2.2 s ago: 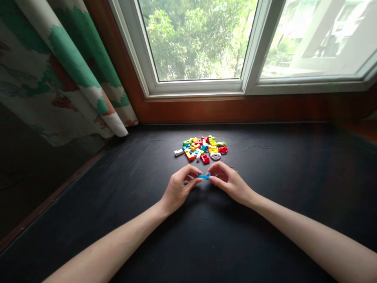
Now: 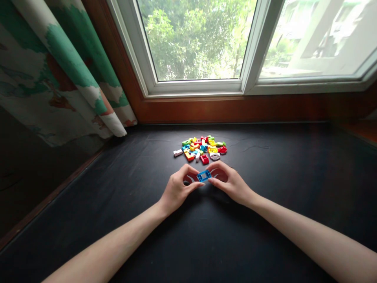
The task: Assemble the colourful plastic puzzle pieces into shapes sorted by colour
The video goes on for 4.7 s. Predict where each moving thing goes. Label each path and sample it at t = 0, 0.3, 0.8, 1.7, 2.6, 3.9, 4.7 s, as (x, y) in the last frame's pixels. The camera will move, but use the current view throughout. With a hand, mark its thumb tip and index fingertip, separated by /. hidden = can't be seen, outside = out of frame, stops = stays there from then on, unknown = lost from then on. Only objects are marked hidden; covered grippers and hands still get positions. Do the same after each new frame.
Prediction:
blue plastic piece: (204, 176) (204, 177) (205, 179) (205, 177) (188, 179) (184, 180) hidden
white rectangular plastic piece: (178, 153) (178, 153) (178, 153) (178, 153) (178, 153) (178, 152) (208, 182)
left hand: (205, 182)/(198, 177) (206, 185)/(198, 178) (205, 183)/(200, 181) (205, 183)/(203, 178) (183, 181)/(184, 182) (178, 156)/(176, 150) (208, 184)/(204, 184)
right hand: (208, 180)/(207, 172) (209, 180)/(206, 173) (209, 178)/(205, 173) (210, 179)/(208, 174) (212, 172)/(212, 170) (218, 168)/(215, 167) (220, 180)/(217, 180)

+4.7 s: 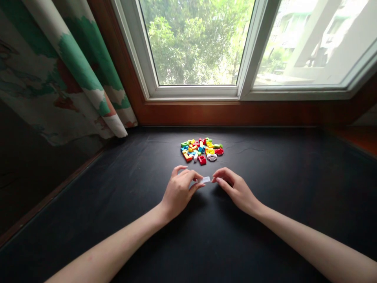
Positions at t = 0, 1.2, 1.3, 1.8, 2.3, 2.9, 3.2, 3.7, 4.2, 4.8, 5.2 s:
white rectangular plastic piece: (205, 180) (210, 182) (210, 182) (208, 183) (214, 181) (216, 179) (214, 182) (213, 186) stops
left hand: (205, 183)/(201, 182) (206, 186)/(204, 183) (206, 186)/(204, 184) (206, 185)/(204, 189) (208, 188)/(210, 187) (207, 186)/(207, 185) (206, 184)/(204, 184) (208, 187)/(206, 186) stops
right hand: (216, 178)/(213, 179) (213, 187)/(213, 184) (213, 187)/(213, 183) (213, 186)/(212, 185) (216, 181)/(215, 180) (215, 182)/(215, 181) (214, 185)/(214, 184) (214, 188)/(213, 188) (213, 186)/(213, 184) stops

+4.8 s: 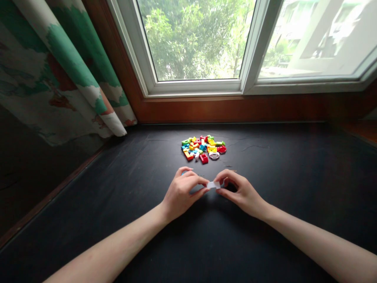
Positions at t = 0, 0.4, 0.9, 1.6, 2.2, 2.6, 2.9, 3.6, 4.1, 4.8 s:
white rectangular plastic piece: (213, 185) (213, 185) (213, 185) (213, 184) (214, 185) (216, 183) (217, 182) (206, 174) stops
left hand: (208, 186)/(208, 186) (208, 187)/(209, 186) (208, 188)/(207, 186) (206, 187)/(205, 187) (209, 187)/(206, 186) (206, 186)/(207, 185) (191, 180)/(195, 169) (187, 180)/(185, 174) (187, 179)/(186, 170) (194, 151)/(196, 148)
right hand: (216, 189)/(215, 184) (216, 188)/(217, 184) (216, 188)/(218, 182) (217, 187)/(219, 181) (217, 186)/(219, 181) (218, 184)/(223, 177) (217, 183)/(219, 175) (205, 176)/(201, 170) (214, 180)/(210, 169) (226, 171)/(220, 171)

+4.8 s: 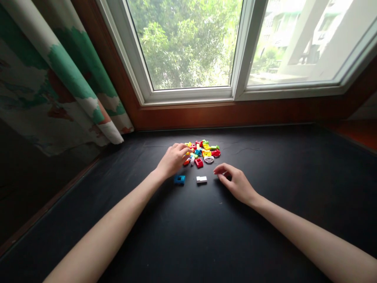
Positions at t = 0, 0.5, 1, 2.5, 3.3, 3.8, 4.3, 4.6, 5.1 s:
lime green plastic piece: hidden hidden (198, 162) (207, 183) (209, 178) (208, 179) (215, 174) (217, 175) (213, 176)
left hand: (189, 156)/(192, 154) (195, 158)/(196, 158) (197, 163)/(197, 163) (209, 186)/(204, 180) (205, 180)/(204, 178) (206, 183)/(202, 184) (207, 184)/(203, 181) stops
right hand: (219, 175)/(214, 174) (219, 175)/(215, 175) (219, 175)/(214, 173) (210, 183)/(210, 184) (214, 179)/(213, 176) (213, 180)/(212, 176) (217, 177)/(219, 173) (218, 175)/(218, 173) (214, 179)/(211, 174)

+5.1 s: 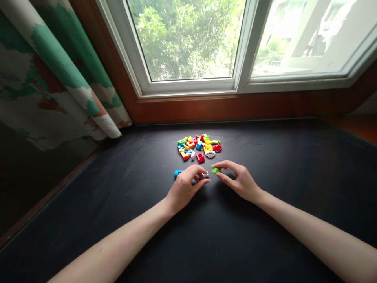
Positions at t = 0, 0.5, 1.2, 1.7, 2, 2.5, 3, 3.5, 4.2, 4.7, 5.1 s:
lime green plastic piece: (216, 171) (213, 179) (210, 173) (211, 172) (211, 172) (211, 171) (211, 172) (212, 177) (218, 172) (215, 180) (214, 179)
left hand: (209, 179)/(207, 176) (211, 180)/(212, 180) (202, 175)/(203, 174) (204, 175)/(204, 174) (206, 176)/(206, 174) (206, 177)/(206, 173) (207, 178)/(205, 177) (211, 184)/(208, 184) (211, 181)/(208, 181) (210, 181)/(213, 177) (210, 180)/(209, 180)
right hand: (216, 174)/(213, 169) (213, 181)/(218, 177) (215, 175)/(217, 172) (216, 173)/(218, 169) (216, 173)/(217, 170) (216, 174)/(217, 169) (215, 173)/(218, 168) (215, 175)/(216, 170) (218, 170)/(221, 166) (215, 179)/(219, 174) (214, 180)/(219, 175)

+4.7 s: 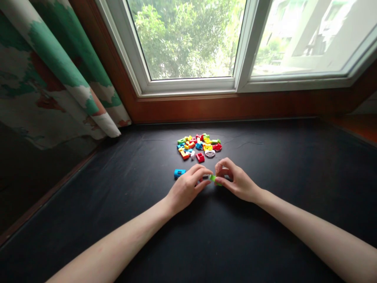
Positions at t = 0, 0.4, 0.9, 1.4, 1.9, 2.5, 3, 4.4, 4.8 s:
lime green plastic piece: (214, 179) (214, 179) (213, 175) (213, 176) (212, 176) (212, 175) (212, 176) (221, 172) (221, 172)
left hand: (210, 180)/(213, 176) (209, 180)/(209, 179) (208, 178)/(207, 179) (207, 178)/(208, 177) (208, 179)/(208, 178) (208, 179)/(208, 176) (208, 179)/(208, 178) (204, 175)/(208, 178) (199, 169)/(207, 170)
right hand: (215, 178)/(219, 174) (214, 179)/(219, 174) (214, 178)/(217, 173) (215, 178)/(217, 175) (216, 175)/(216, 174) (217, 176)/(216, 173) (216, 178)/(215, 175) (225, 174)/(222, 169) (231, 159)/(228, 160)

